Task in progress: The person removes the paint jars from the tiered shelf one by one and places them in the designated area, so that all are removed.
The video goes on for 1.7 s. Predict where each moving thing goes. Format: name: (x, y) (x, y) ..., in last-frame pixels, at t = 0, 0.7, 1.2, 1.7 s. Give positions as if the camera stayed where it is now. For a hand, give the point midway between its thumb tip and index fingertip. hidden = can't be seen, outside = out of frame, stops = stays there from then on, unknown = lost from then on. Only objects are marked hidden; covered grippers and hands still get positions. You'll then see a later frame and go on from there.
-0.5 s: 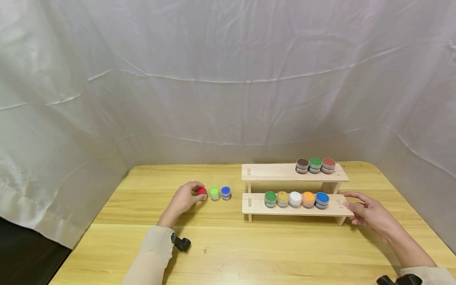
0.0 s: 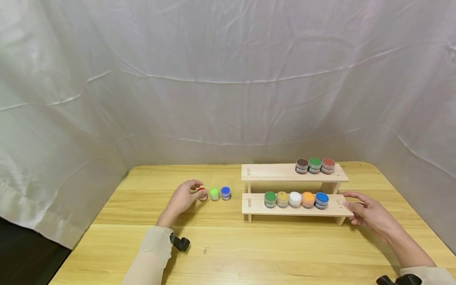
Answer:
left hand: (206, 188) (218, 176) (247, 163) (275, 162)

